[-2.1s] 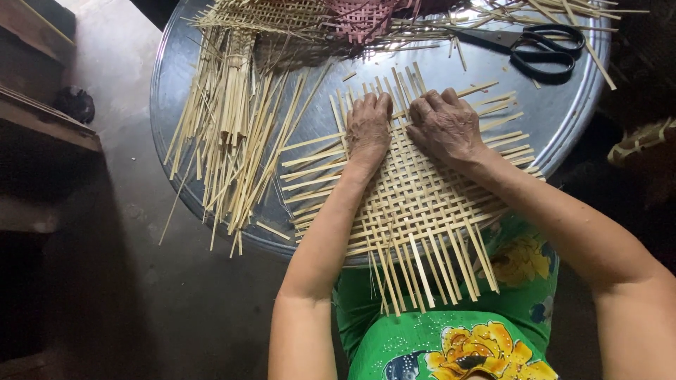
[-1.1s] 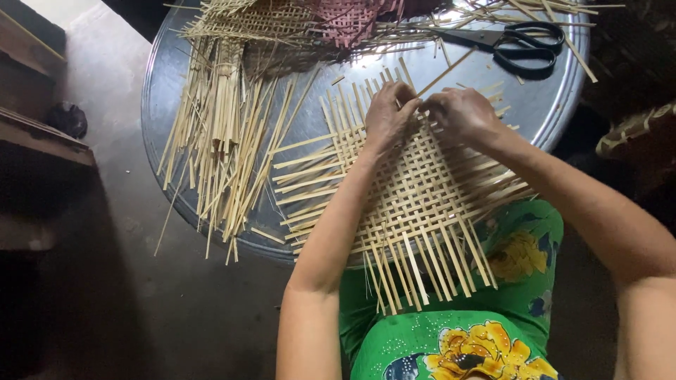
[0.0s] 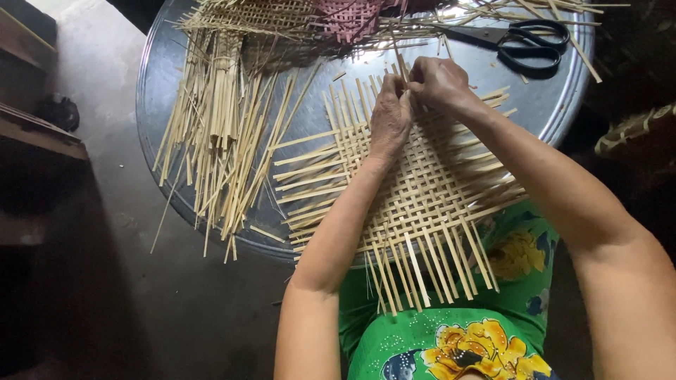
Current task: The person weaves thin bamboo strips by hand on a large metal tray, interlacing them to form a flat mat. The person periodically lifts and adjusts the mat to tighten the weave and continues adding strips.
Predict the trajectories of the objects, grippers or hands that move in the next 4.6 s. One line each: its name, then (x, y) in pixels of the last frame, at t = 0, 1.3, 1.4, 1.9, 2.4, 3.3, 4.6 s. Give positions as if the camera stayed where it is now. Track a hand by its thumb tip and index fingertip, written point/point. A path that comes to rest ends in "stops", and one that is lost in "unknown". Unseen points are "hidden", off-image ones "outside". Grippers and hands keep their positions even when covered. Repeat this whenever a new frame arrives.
left hand: (410, 90)/(405, 88) (381, 145)/(371, 116) (378, 142)/(373, 116) (380, 139)/(375, 125) (383, 139)/(375, 126) (358, 142)/(361, 136) (330, 138)/(329, 139)
right hand: (406, 83)/(413, 80) (403, 128)/(408, 115) (402, 126)/(408, 115) (403, 125)/(407, 115) (406, 126)/(405, 117) (394, 136)/(393, 115) (393, 134)/(398, 118)

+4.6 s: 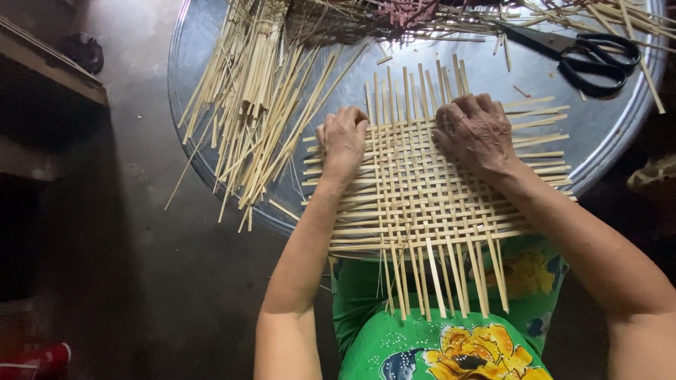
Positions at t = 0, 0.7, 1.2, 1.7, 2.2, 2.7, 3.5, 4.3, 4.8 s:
left hand: (367, 126)/(365, 127) (379, 123)/(380, 120) (381, 120)/(374, 121) (387, 116)/(379, 117) (377, 112)/(377, 111) (384, 114)/(380, 109) (377, 111)/(375, 103) (401, 109)/(391, 111) (396, 117)/(388, 109)
right hand: (435, 134)/(444, 117) (437, 128)/(441, 116) (443, 122)/(440, 118) stops

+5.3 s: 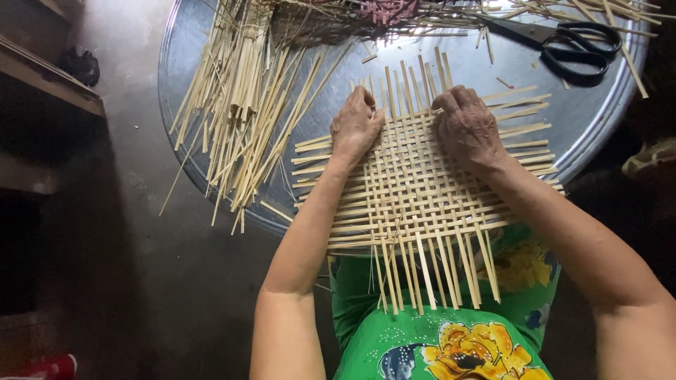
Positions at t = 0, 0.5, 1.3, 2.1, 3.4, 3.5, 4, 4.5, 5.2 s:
woven bamboo mat: (425, 177) (425, 177) (425, 177) (424, 176) (422, 173) (423, 173) (420, 179) (411, 183) (415, 167)
left hand: (379, 114)/(372, 106) (385, 108)/(381, 103) (398, 121)/(398, 117) (407, 122)/(422, 123) unknown
right hand: (443, 112)/(437, 107) (449, 109)/(438, 105) (446, 107)/(444, 105) (473, 97)/(461, 88) (441, 101)/(440, 103) (425, 117)/(429, 123) (403, 237)/(398, 221) (480, 313)/(477, 303) (471, 266)/(464, 261)

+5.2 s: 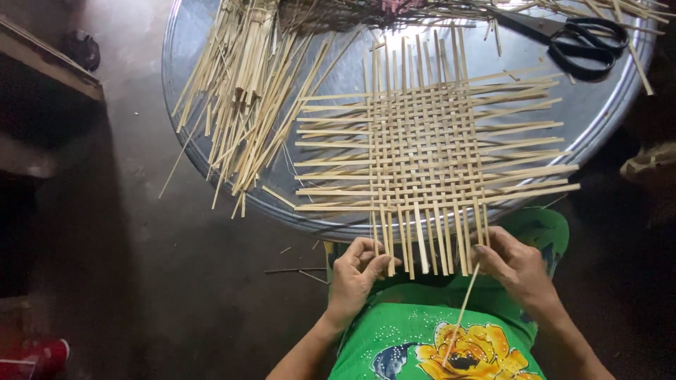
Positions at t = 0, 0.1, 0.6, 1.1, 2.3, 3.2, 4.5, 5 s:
woven bamboo mat: (426, 150) (426, 151) (439, 158) (442, 123) (382, 74) (409, 153) stops
thin bamboo sliver: (463, 310) (470, 294) hidden hidden hidden hidden hidden hidden
left hand: (388, 259)/(385, 255) (389, 258)/(385, 261) (389, 269)/(389, 269) (365, 257)/(365, 214) (371, 157)/(370, 155) (388, 207)/(398, 212) (428, 266)/(446, 229) (435, 274)/(455, 240)
right hand: (480, 249)/(472, 246) (479, 252)/(471, 241) (493, 253)/(477, 235) (484, 231)/(480, 214) (426, 137)/(416, 147) (388, 198)/(375, 160) (416, 159)/(402, 132) (397, 129)/(390, 97)

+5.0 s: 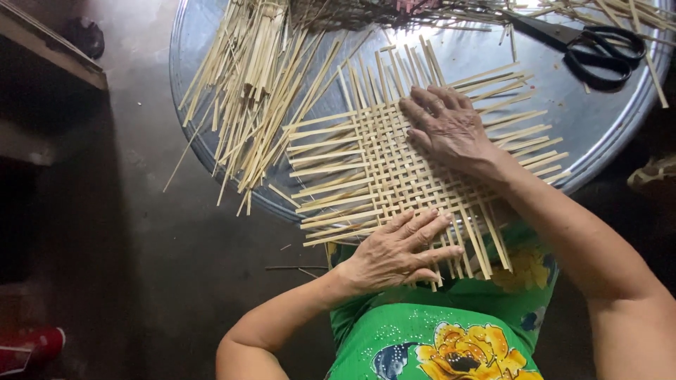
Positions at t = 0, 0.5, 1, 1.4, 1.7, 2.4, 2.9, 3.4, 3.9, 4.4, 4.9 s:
woven bamboo mat: (418, 160) (420, 148) (417, 145) (419, 146) (422, 146) (420, 148) (423, 152) (425, 153) (425, 154) (426, 154) (427, 161)
long bamboo strip: hidden hidden hidden hidden hidden hidden hidden hidden hidden (247, 68) (281, 75)
left hand: (443, 281)/(465, 248) (437, 266)/(456, 229) (419, 190)/(418, 138) (417, 174)/(396, 121) (418, 171)/(397, 122) (405, 161)/(381, 113) (285, 119)/(281, 120) (268, 123)/(254, 115) (258, 119)/(255, 117) (230, 102)/(235, 96) (259, 100)/(256, 97)
right hand: (408, 132)/(402, 99) (409, 119)/(407, 86) (410, 117)/(415, 84) (410, 118)/(414, 86) (411, 118)/(415, 86) (414, 120)/(415, 88) (420, 121)/(417, 95) (434, 118)/(421, 98) (434, 117)/(423, 97) (428, 117)/(422, 94) (436, 130)/(426, 106)

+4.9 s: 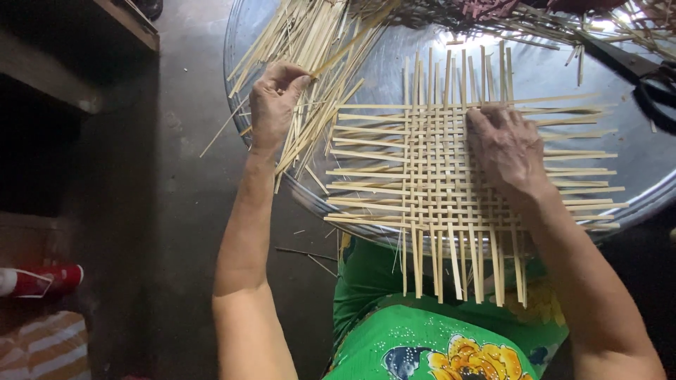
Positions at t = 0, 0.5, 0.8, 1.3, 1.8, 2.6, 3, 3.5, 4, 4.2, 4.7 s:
long bamboo strip: (336, 57) (387, 111) (409, 92) (445, 61) (434, 61) (423, 68) (422, 71) (429, 80) (433, 77) (461, 69) (555, 71)
left hand: (311, 79)/(308, 75) (364, 116)/(362, 117) (320, 87)/(316, 86) (277, 84)/(277, 81) (325, 82)/(331, 74) (354, 33)/(351, 28) (355, 37)/(350, 33) (379, 52)/(384, 46) (383, 56)/(388, 35) (405, 33)/(407, 27) (443, 42)/(441, 43)
right hand: (477, 137)/(471, 112) (466, 123)/(463, 108) (481, 110)/(487, 120) (500, 97)/(499, 95) (496, 99)/(498, 99) (489, 102)/(492, 103) (488, 106)/(487, 103) (492, 105)/(493, 104) (495, 106)/(494, 106) (507, 98)/(512, 103) (562, 83)/(558, 88)

